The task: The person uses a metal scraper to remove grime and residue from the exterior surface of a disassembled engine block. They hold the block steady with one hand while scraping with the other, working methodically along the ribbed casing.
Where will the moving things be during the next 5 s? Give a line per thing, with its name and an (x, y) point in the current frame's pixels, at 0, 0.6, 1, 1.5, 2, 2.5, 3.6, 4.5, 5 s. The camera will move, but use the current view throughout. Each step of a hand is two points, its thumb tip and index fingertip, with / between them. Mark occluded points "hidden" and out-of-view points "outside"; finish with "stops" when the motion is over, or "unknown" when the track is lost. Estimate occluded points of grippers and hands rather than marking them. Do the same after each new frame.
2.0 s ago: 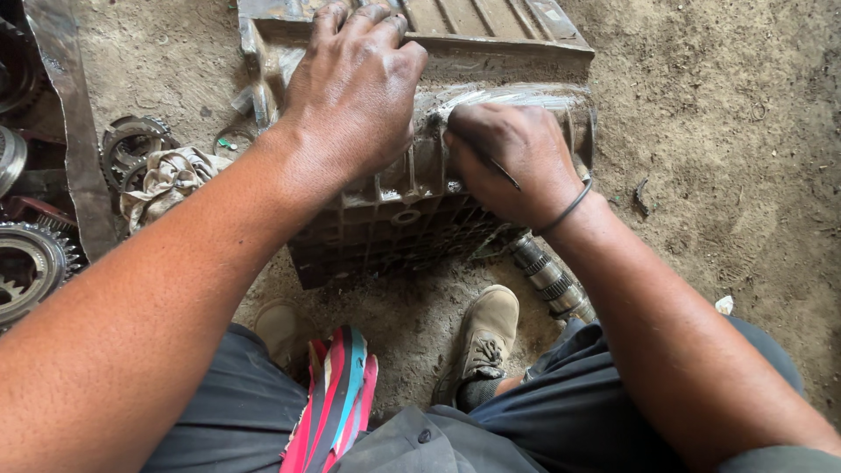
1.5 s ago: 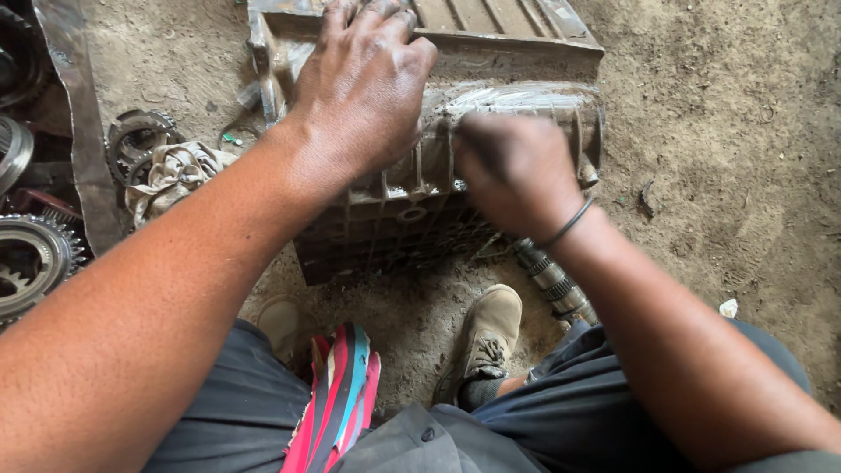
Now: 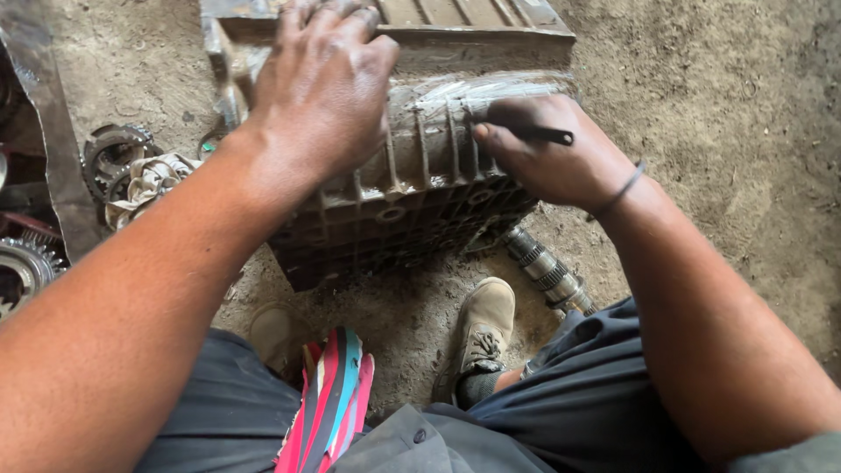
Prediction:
thin flat metal scraper blade: (523, 133) (517, 89) (494, 90) (479, 108) (506, 77) (510, 76) (512, 119) (520, 127) (520, 136)
left hand: (356, 77)/(366, 70) (364, 81)/(370, 62) (369, 82)/(371, 62) (367, 81)/(367, 58) (377, 80)/(371, 55) (372, 89)/(368, 69) (385, 91)/(372, 60) (365, 74)/(364, 60) (367, 65)/(365, 62)
right hand: (476, 124)/(474, 129) (477, 116)/(487, 122) (470, 123)/(466, 135) (465, 143)/(459, 145) (475, 118)/(469, 118) (479, 108)/(478, 105) (470, 160)/(466, 160) (470, 144)/(471, 124) (469, 150)/(467, 149)

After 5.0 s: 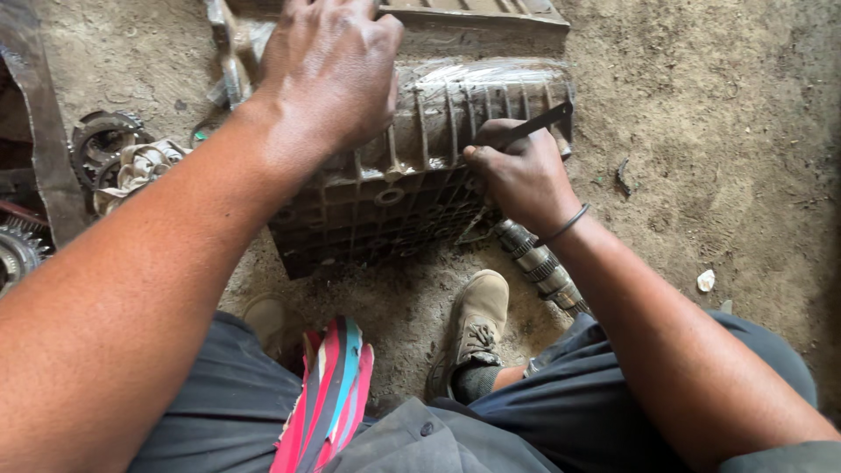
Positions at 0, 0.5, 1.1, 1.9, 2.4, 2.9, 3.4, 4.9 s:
thin flat metal scraper blade: (520, 131) (509, 139) (514, 131) (526, 127) (530, 106) (557, 88) (582, 73) (509, 96)
left hand: (370, 57)/(367, 55) (365, 65)/(360, 58) (371, 67)/(364, 54) (367, 60)/(356, 47) (439, 93)/(430, 66) (470, 145)/(463, 153) (450, 240)/(427, 226) (388, 65)/(362, 35)
right hand: (469, 144)/(467, 144) (479, 155)/(477, 146) (465, 148)/(464, 154) (474, 128)/(470, 141) (477, 109)/(476, 121) (529, 99)/(519, 111) (539, 99)/(538, 109) (481, 107)/(483, 110)

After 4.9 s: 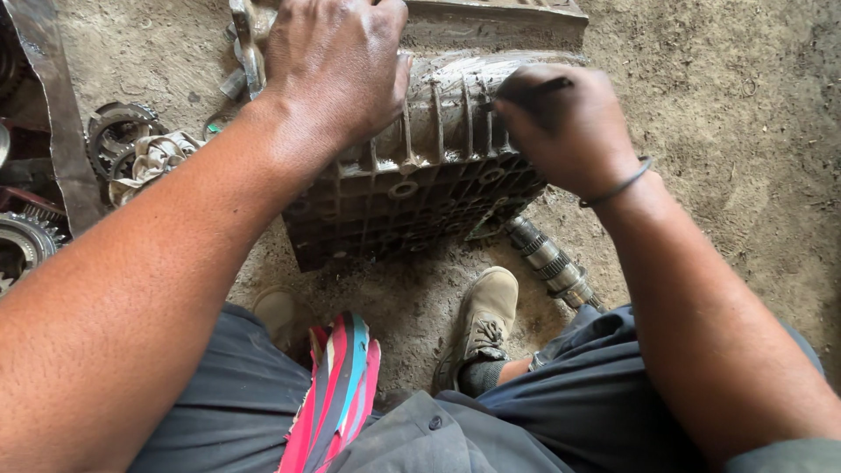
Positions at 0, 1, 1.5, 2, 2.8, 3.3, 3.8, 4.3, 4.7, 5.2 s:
thin flat metal scraper blade: (528, 92) (530, 110) (540, 98) (560, 102) (545, 112) (543, 104) (531, 117) (528, 119) (532, 122) (527, 112)
left hand: (405, 57)/(380, 27) (398, 61)/(375, 33) (403, 60)/(381, 30) (400, 57)/(375, 40) (398, 58)/(374, 42) (404, 60)/(378, 38) (399, 61)/(377, 30) (401, 57)/(379, 33) (396, 55)/(375, 34) (399, 58)/(379, 26)
right hand: (499, 103)/(501, 105) (498, 109)/(497, 123) (508, 119)/(513, 130) (518, 123)/(512, 134) (497, 130)/(494, 138) (495, 122)/(494, 122) (494, 117)/(500, 130) (479, 113)/(487, 118) (496, 127)/(504, 138) (490, 124)/(494, 135)

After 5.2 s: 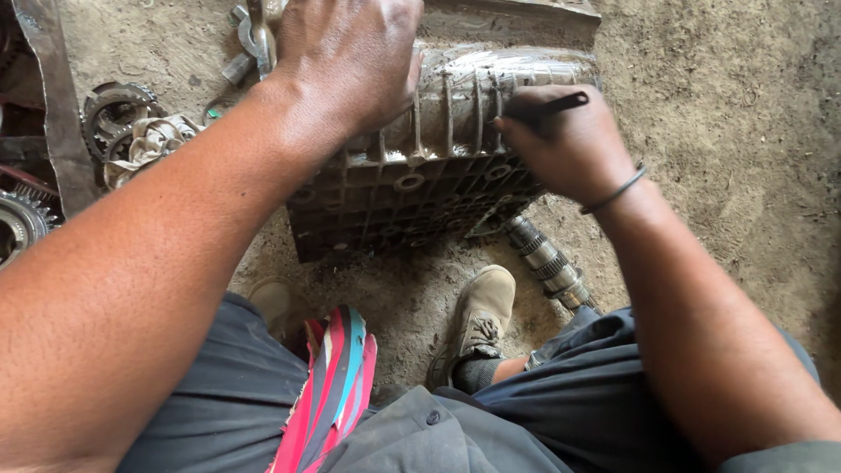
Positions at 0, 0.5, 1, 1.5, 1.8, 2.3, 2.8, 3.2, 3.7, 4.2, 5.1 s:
thin flat metal scraper blade: (539, 110) (554, 104) (534, 114) (541, 106) (533, 115) (556, 101) (567, 92) (551, 98) (546, 105) (536, 117) (548, 112)
left hand: (414, 49)/(396, 15) (412, 52)/(394, 7) (417, 53)/(391, 14) (415, 51)/(395, 7) (407, 49)/(386, 7) (415, 45)/(398, 8) (412, 49)/(393, 6) (416, 46)/(391, 9) (407, 47)/(386, 11) (413, 44)/(395, 11) (402, 47)/(383, 27)
right hand: (501, 121)/(504, 132) (509, 130)/(511, 130) (497, 123)/(498, 122) (496, 134)/(491, 139) (503, 107)/(509, 121) (514, 115)/(510, 123) (519, 103)/(520, 121) (505, 119)/(513, 130) (514, 97)/(515, 106) (506, 121)/(510, 127) (507, 114)/(512, 122)

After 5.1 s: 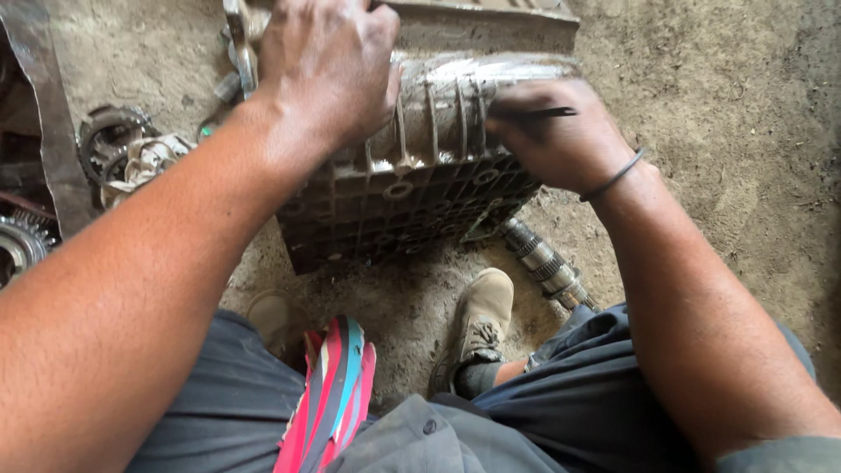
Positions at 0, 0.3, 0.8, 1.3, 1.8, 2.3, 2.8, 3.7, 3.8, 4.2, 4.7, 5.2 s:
thin flat metal scraper blade: (530, 116) (537, 116) (533, 145) (534, 155) (529, 105) (529, 110) (534, 100) (540, 84) (540, 83) (533, 91) (525, 83) (531, 71)
left hand: (385, 59)/(365, 41) (384, 64)/(364, 47) (388, 60)/(367, 46) (373, 61)/(360, 49) (382, 67)/(360, 51) (386, 69)/(365, 40) (391, 74)/(367, 42) (390, 74)/(364, 45) (392, 73)/(368, 44) (387, 72)/(365, 53) (394, 70)/(365, 44) (395, 70)/(365, 47)
right hand: (490, 119)/(496, 127) (491, 106)/(503, 122) (492, 123)/(501, 136) (491, 130)/(498, 142) (504, 102)/(510, 106) (490, 107)/(494, 104) (495, 99)/(505, 108) (496, 90)/(502, 95) (493, 91)/(496, 96) (492, 107)/(497, 112) (482, 91)/(487, 99) (488, 78)/(491, 97)

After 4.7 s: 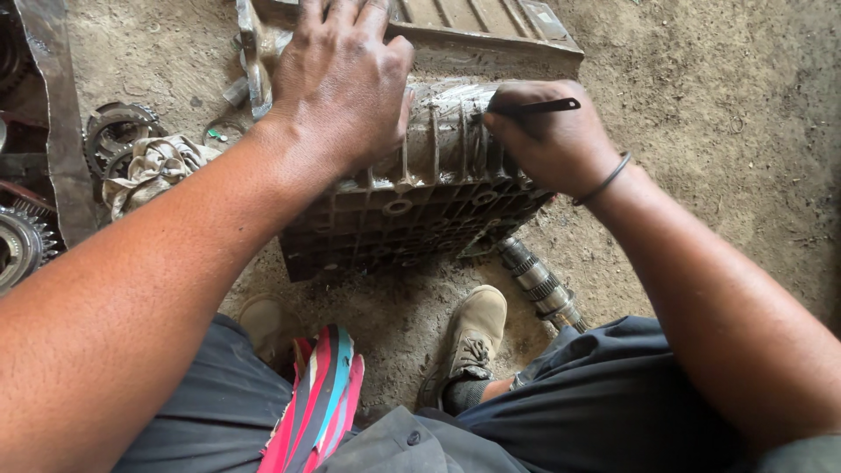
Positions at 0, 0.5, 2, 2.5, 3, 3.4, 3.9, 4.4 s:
thin flat metal scraper blade: (528, 109) (534, 97) (532, 138) (527, 152) (538, 176) (539, 169) (538, 162) (512, 154)
left hand: (401, 89)/(374, 63) (402, 89)/(374, 66) (390, 79)/(378, 66) (384, 79)/(370, 72) (375, 80)/(375, 69) (381, 77)/(377, 79) (386, 88)/(383, 76) (384, 68)/(385, 59)
right hand: (486, 114)/(491, 122) (492, 102)/(494, 120) (490, 137)/(502, 141) (500, 135)/(499, 145) (503, 143)/(509, 165) (506, 142)/(524, 166) (494, 137)/(516, 164) (487, 161)/(488, 160)

